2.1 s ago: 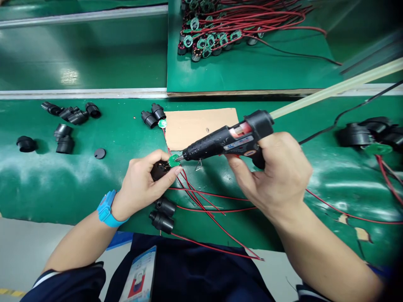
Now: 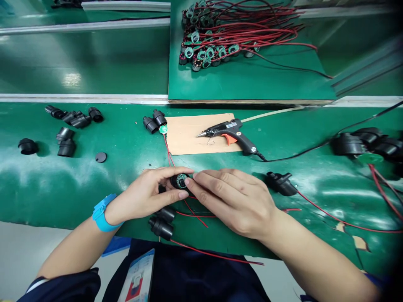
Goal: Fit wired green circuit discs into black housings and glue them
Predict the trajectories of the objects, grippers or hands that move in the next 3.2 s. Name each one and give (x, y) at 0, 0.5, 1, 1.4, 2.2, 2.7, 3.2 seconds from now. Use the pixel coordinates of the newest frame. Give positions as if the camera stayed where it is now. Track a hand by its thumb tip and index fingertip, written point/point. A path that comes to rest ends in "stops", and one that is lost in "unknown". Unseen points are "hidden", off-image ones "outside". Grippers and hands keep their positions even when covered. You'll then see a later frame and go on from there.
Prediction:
black hot glue gun: (230, 130) (230, 130) (230, 130) (230, 130) (234, 124) (234, 138) (228, 143)
black housing with wired green disc: (179, 181) (173, 177) (164, 176) (161, 179) (161, 179) hidden hidden
black housing with wired green disc: (151, 125) (151, 125) (151, 125) (147, 126) (152, 158) (158, 166) (160, 168)
left hand: (187, 191)/(195, 171) (180, 178)/(189, 173) (170, 181)/(172, 154) (153, 144)/(161, 132) (167, 162)/(163, 142) (174, 167)/(172, 155) (174, 170)/(171, 159)
right hand: (201, 189)/(189, 187) (196, 185)/(192, 181) (192, 203)/(184, 190) (214, 169)/(211, 161) (240, 141)/(244, 133) (218, 157)/(237, 134) (220, 160)/(231, 137)

